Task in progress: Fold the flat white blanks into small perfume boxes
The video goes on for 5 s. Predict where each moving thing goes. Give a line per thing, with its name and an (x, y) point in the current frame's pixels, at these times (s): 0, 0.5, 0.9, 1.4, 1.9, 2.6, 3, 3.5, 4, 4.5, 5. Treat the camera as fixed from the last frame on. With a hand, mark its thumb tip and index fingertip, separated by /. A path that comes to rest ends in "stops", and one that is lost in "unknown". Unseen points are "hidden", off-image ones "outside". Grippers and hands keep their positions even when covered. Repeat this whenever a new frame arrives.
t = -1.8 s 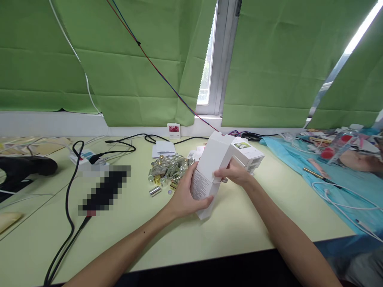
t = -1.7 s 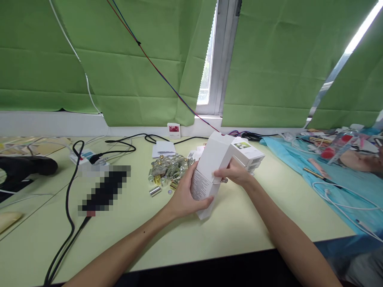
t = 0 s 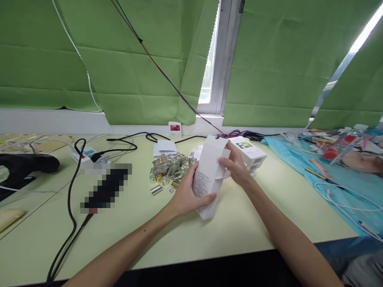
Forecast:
white perfume box with dark picture: (209, 176) (208, 177) (207, 177) (206, 179) (206, 180) (204, 179) stops
left hand: (215, 193)/(204, 161) (214, 193)/(201, 159) (213, 190)/(198, 159) (213, 190)/(198, 159) (213, 189)/(197, 159) (212, 187)/(197, 159) (212, 186)/(197, 159) (212, 185)/(197, 159) (212, 185)/(195, 159) (211, 183)/(194, 157) (210, 183)/(194, 155)
right hand: (218, 158)/(216, 147) (215, 161)/(215, 153) (214, 159)/(220, 162) (211, 165)/(216, 167) (210, 165)/(218, 170) (212, 158)/(218, 164) (211, 161)/(219, 170) (209, 163)/(216, 168) (209, 164)/(216, 171) (208, 165)/(215, 171) (209, 168)/(215, 173)

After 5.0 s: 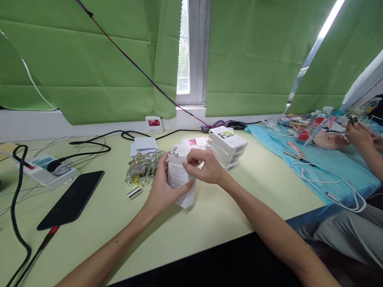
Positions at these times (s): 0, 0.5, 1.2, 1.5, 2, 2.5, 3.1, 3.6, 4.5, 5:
left hand: (191, 180)/(171, 152) (192, 180)/(171, 149) (192, 180)/(172, 151) (192, 179)/(172, 151) (192, 180)/(173, 152) (193, 180)/(174, 153) (193, 182)/(174, 154) (193, 182)/(173, 157) (192, 184)/(173, 166) (194, 184)/(174, 167)
right hand: (186, 165)/(193, 170) (186, 165)/(194, 170) (186, 160)/(191, 168) (186, 159)/(191, 168) (186, 161)/(192, 169) (186, 162)/(193, 169) (185, 164)/(194, 170) (184, 164)/(196, 172) (178, 171)/(193, 176) (188, 162)/(197, 176)

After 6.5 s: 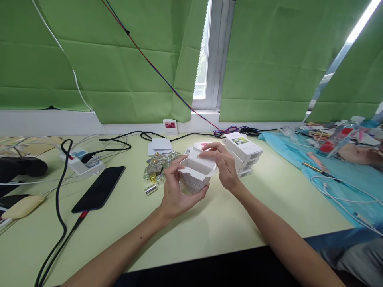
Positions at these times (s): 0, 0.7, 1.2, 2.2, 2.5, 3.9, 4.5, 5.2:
left hand: (205, 186)/(186, 168) (207, 188)/(192, 168) (206, 184)/(196, 168) (203, 182)/(199, 172) (203, 182)/(199, 174) (203, 180)/(197, 169) (204, 180)/(195, 167) (205, 182)/(197, 162)
right hand: (218, 153)/(199, 158) (206, 155)/(202, 154) (209, 156)/(208, 155) (199, 169)/(202, 151) (203, 170)/(203, 152) (207, 169)/(206, 152) stops

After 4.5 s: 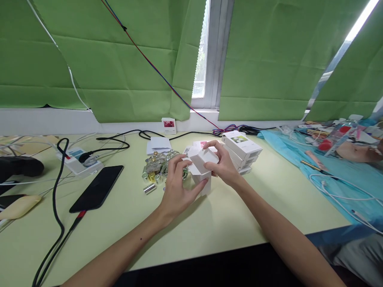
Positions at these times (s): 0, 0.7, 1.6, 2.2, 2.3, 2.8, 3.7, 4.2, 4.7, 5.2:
white perfume box with dark picture: (202, 169) (202, 170) (202, 173) (201, 177) (201, 176) (202, 177) (203, 178) (203, 177) (205, 174) (205, 171)
left hand: (203, 178)/(194, 165) (204, 181)/(196, 161) (206, 184)/(198, 166) (205, 184)/(197, 169) (204, 184)/(196, 170) (206, 189)/(199, 170) (205, 181)/(199, 178) (204, 181)/(207, 176) (205, 182)/(210, 175) (205, 185)/(211, 171)
right hand: (207, 167)/(205, 151) (206, 165)/(206, 150) (215, 143)/(204, 151) (211, 148)/(207, 163) (210, 148)/(207, 163) (215, 152)/(210, 166) (206, 165)/(214, 167) (207, 161)/(206, 160) (214, 153)/(204, 155) (207, 177)/(200, 148)

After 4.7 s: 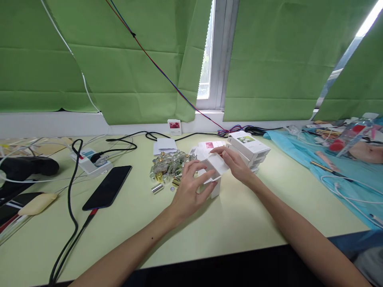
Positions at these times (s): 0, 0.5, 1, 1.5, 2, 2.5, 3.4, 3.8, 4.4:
white perfume box with dark picture: (212, 174) (214, 170) (214, 168) (213, 167) (213, 164) (214, 155) (221, 164) stops
left hand: (212, 182)/(218, 174) (212, 184)/(218, 171) (210, 181)/(215, 178) (208, 179)/(211, 175) (201, 171)/(201, 156) (196, 170)/(190, 152) (212, 185)/(214, 189) (212, 187)/(214, 191) (213, 188)/(215, 193)
right hand: (222, 152)/(211, 155) (215, 176)/(207, 147) (215, 198)/(205, 148) (210, 193)/(205, 150) (206, 186)/(206, 149) (207, 171)/(213, 142) (217, 168)/(217, 155) (216, 170)/(216, 158) (213, 169)/(216, 157)

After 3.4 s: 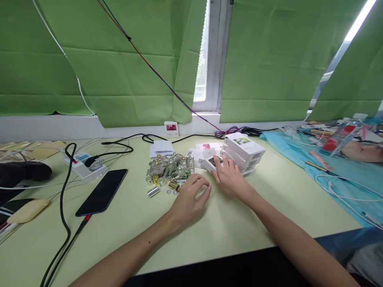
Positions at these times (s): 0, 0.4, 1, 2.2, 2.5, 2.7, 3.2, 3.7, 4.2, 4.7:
white perfume box with dark picture: (217, 167) (217, 167) (217, 168) (209, 170) stops
flat white box blank: (205, 150) (205, 150) (205, 150) (205, 150) (199, 152) (199, 152) (198, 151) (195, 150) (192, 140) (190, 127)
left hand: (208, 187)/(210, 192) (209, 189)/(211, 193) (209, 190)/(211, 195) (213, 207)/(206, 215) (214, 207)/(206, 214) (214, 207)/(206, 215) (214, 208)/(207, 216) (214, 208)/(207, 217) (213, 206)/(210, 213) (210, 201)/(215, 187)
right hand: (214, 170)/(214, 157) (213, 172)/(213, 160) (210, 171)/(213, 159) (195, 166)/(192, 151) (195, 171)/(192, 150) (194, 171)/(193, 149) (194, 171)/(194, 148) (194, 162)/(195, 144) (190, 145)/(196, 129) (194, 129)/(192, 125)

